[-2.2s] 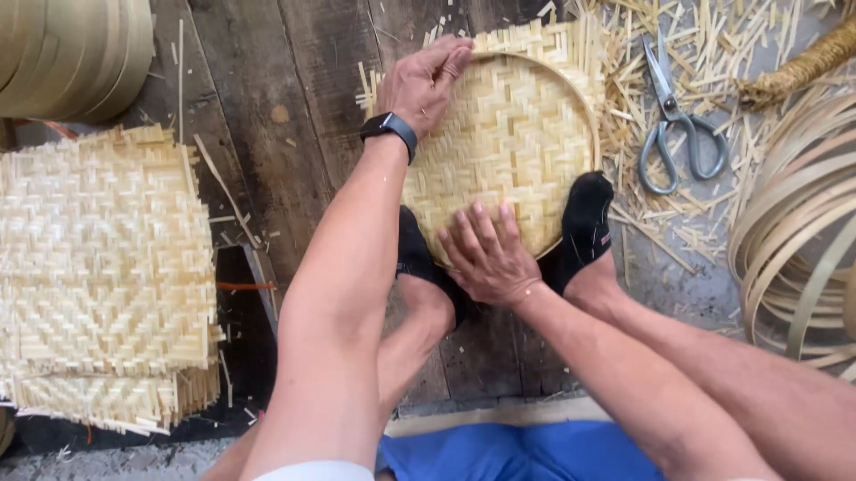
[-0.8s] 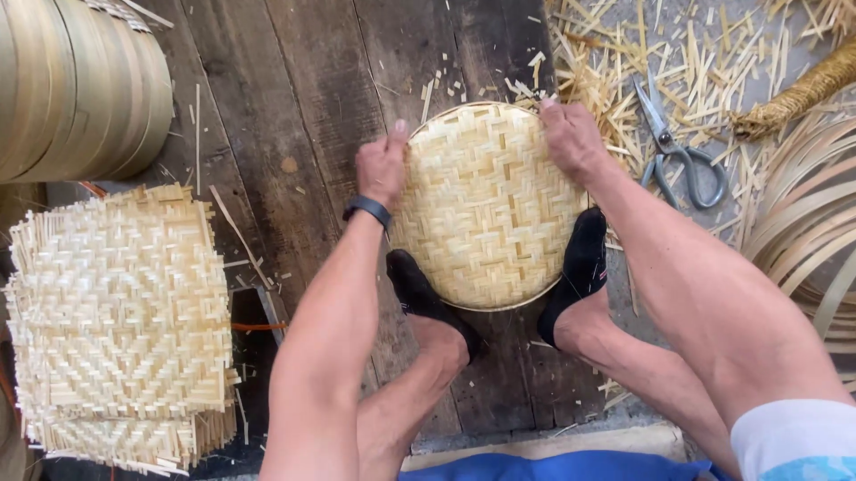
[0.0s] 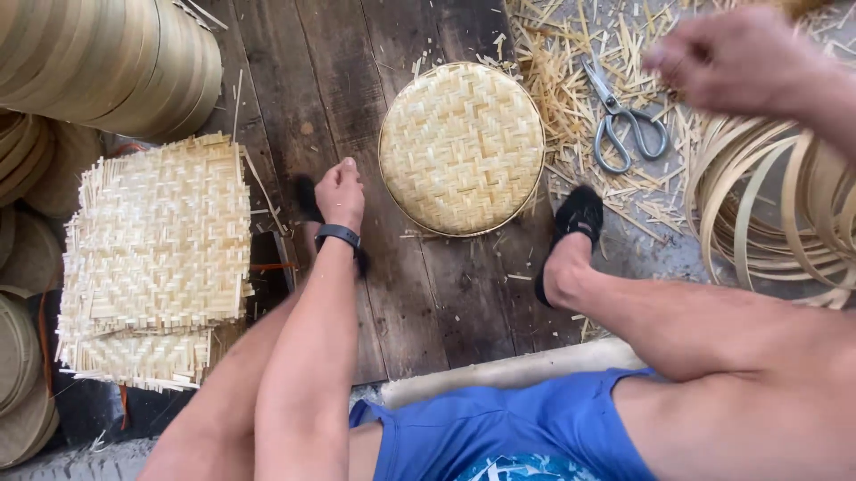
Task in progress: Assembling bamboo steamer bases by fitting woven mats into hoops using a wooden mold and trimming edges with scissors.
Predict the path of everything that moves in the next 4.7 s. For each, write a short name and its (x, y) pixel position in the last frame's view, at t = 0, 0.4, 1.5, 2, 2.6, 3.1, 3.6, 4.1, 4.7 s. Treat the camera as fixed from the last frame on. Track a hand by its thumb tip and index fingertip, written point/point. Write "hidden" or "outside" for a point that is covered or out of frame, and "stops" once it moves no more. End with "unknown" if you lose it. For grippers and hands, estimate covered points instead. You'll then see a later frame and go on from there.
metal scissors: (617, 115) (617, 115) (625, 125) (586, 142) (565, 125) (580, 132) (578, 129) (569, 130) (559, 127)
round wooden mold: hidden hidden (486, 158) (473, 160) (475, 163) (476, 167) (474, 173) (467, 171) (467, 169)
woven bamboo mat: (461, 148) (468, 171) (485, 161) (474, 162) (475, 165) (475, 172) (473, 177) (466, 174) (465, 172)
bamboo hoop: (461, 150) (468, 173) (485, 161) (472, 162) (474, 165) (475, 170) (473, 176) (466, 174) (465, 172)
left hand: (350, 160)/(355, 169) (361, 162)/(385, 164) (527, 149)/(462, 117) (525, 137)/(454, 137) (532, 161)/(466, 136) (528, 196)/(482, 140) (502, 230)/(495, 159) (502, 206)/(476, 146) (522, 187)/(473, 124)
right hand: (651, 63)/(662, 81) (566, 126)/(542, 132) (626, 175)/(644, 154) (582, 169)/(607, 142) (573, 140)/(605, 139) (595, 146)/(615, 144) (597, 143)/(613, 141) (588, 145)/(607, 139) (562, 146)/(598, 132)

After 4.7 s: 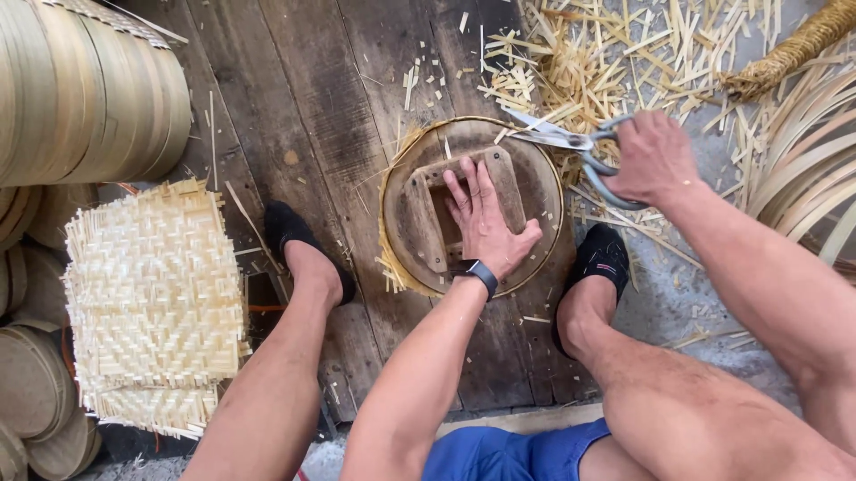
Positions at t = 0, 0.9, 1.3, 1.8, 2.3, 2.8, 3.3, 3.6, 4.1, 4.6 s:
metal scissors: (583, 144) (580, 151) (567, 145) (584, 143) (591, 142) (589, 143) (589, 146) (556, 133) (546, 135) (671, 120)
left hand: (535, 224)/(475, 158) (523, 211)/(461, 181) (533, 200)/(461, 179) (532, 241)/(482, 183) (509, 270)/(494, 200) (483, 288)/(501, 217) (497, 269)/(488, 200) (535, 222)/(474, 164) (518, 250)/(492, 175) (498, 164)/(486, 114)
right hand: (588, 165)/(634, 145) (605, 171)/(626, 151) (595, 155)/(618, 150) (615, 155)/(632, 151) (615, 151)/(638, 140) (611, 151)/(645, 149) (612, 160)/(641, 142) (573, 154)/(614, 131) (570, 155)/(604, 131) (625, 174)/(661, 137)

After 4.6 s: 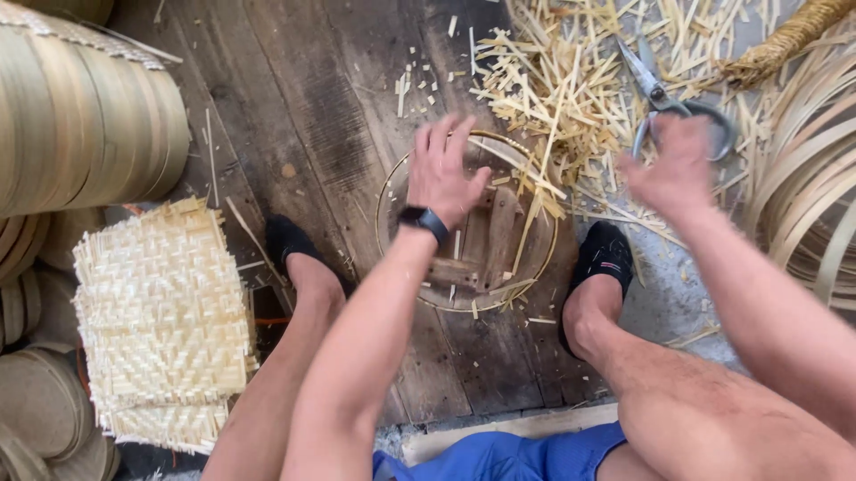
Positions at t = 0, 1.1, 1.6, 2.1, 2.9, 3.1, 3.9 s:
round wooden mold: (471, 224) (471, 224) (466, 232) (476, 201) (467, 188) (491, 191) (649, 191)
woven bamboo mat: hidden hidden hidden hidden hidden (442, 191) outside
bamboo hoop: (467, 222) (471, 220) (467, 231) (473, 202) (453, 195) (435, 179) outside
left hand: (488, 171)/(473, 122) (516, 136)/(497, 141) (388, 197)/(385, 199) (427, 274)/(421, 270) (419, 247)/(397, 236) (404, 250)/(388, 216) (397, 99)/(403, 106)
right hand: (620, 171)/(655, 132) (549, 205)/(557, 210) (545, 244)/(549, 238) (555, 238)/(561, 229) (461, 213)/(462, 177) (517, 193)/(509, 181) (704, 238)/(688, 221)

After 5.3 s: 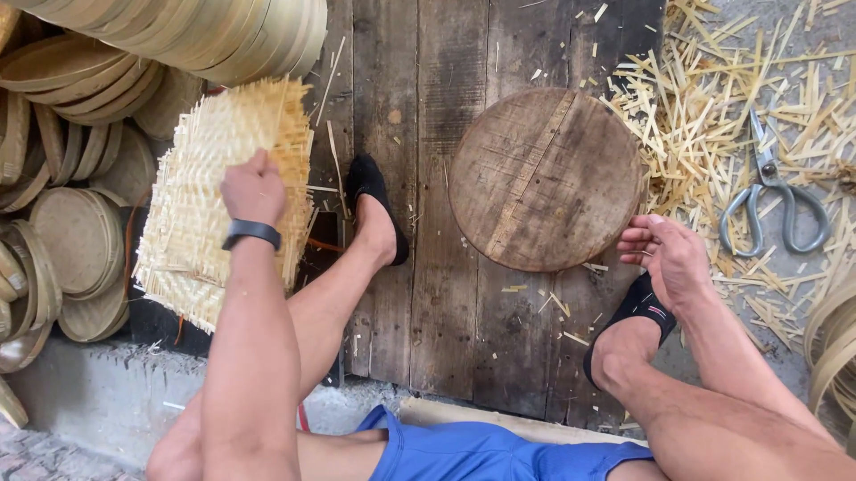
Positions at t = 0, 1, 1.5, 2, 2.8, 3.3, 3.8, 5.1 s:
woven bamboo mat: (238, 180) (549, 180) (564, 176) (546, 173) (544, 186) (552, 182) stops
bamboo hoop: hidden hidden hidden hidden hidden outside (623, 138) (596, 124)
left hand: (270, 166)/(266, 158) (460, 195)/(434, 183) (488, 207)/(478, 203) (460, 190)/(448, 189) (470, 192)/(449, 175) (492, 183)/(442, 145) (476, 113)/(527, 125) (608, 304)/(574, 273)
right hand: (654, 219)/(636, 222) (626, 208)/(646, 203) (546, 245)/(549, 193) (540, 245)/(544, 193) outside outside (760, 262)/(774, 188) outside/(801, 79)

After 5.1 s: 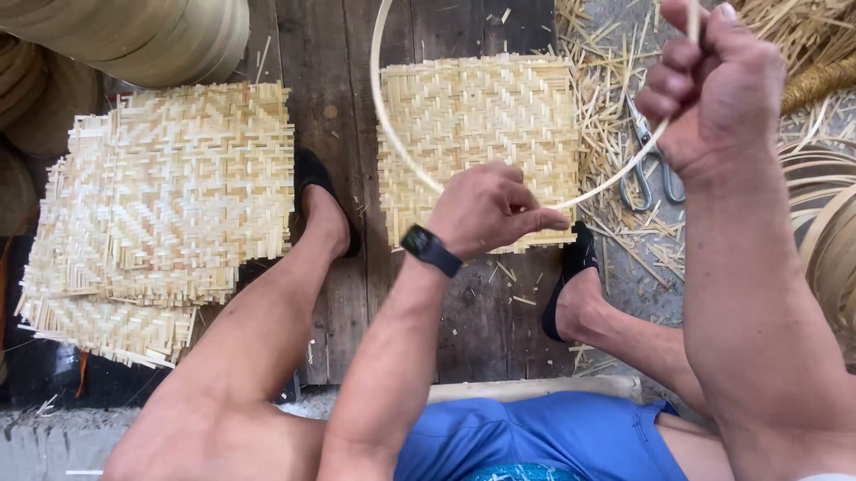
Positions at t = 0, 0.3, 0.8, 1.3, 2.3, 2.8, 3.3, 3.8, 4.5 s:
woven bamboo mat: (477, 147) (477, 147) (477, 147) (477, 147) (477, 147) (477, 147) (477, 147) (477, 147) (496, 124)
bamboo hoop: (532, 60) (563, 48) (549, 201) (529, 107) (476, 135) (468, 147) (475, 151) (476, 150) (497, 137)
left hand: (557, 221)/(522, 203) (364, 100)/(399, 96) (424, 129)/(425, 167) (376, 115)/(411, 108) (372, 142)/(371, 135) (382, 162)/(373, 157) (387, 168)/(381, 167) (390, 166)/(383, 165) (485, 44)/(479, 32)
right hand: (725, 10)/(674, 18) (725, 52)/(694, 56) (638, 69)/(661, 109) (679, 64)/(629, 95) (577, 121)/(578, 107) (556, 143)/(565, 131) (563, 142)/(571, 135) (562, 148)/(570, 140) (444, 232)/(444, 185)

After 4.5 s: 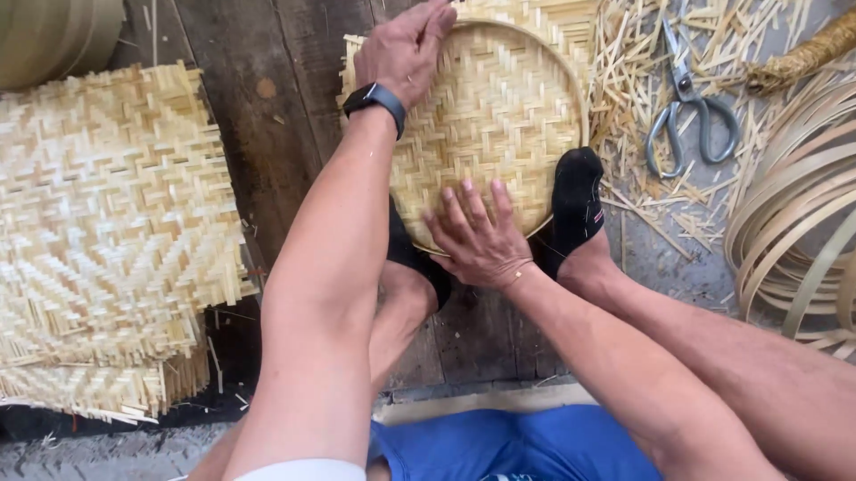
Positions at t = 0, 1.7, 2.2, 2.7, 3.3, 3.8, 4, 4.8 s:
metal scissors: (686, 100) (686, 100) (686, 100) (686, 100) (686, 100) (654, 135) (649, 157) (613, 181)
round wooden mold: hidden hidden hidden hidden (498, 185) (489, 199) (489, 200) (497, 200)
woven bamboo mat: (479, 127) (455, 181) (454, 139) (461, 172) (493, 185) (487, 199) (487, 200) (495, 200)
bamboo hoop: (481, 138) (454, 182) (454, 142) (461, 174) (496, 185) (487, 199) (487, 200) (495, 199)
left hand: (451, 25)/(442, 2) (344, 122)/(349, 123) (306, 151)/(320, 167) (337, 164)/(357, 161) (371, 153)/(372, 152) (479, 124)/(472, 94) (480, 124)/(474, 96) (567, 198)/(487, 146)
right hand: (434, 261)/(425, 213) (573, 56)/(571, 88) (742, 92)/(734, 132) (586, 132)/(555, 148) (628, 149)/(606, 141) (641, 192)/(674, 167) (632, 216)/(650, 205) (615, 199)/(643, 192)

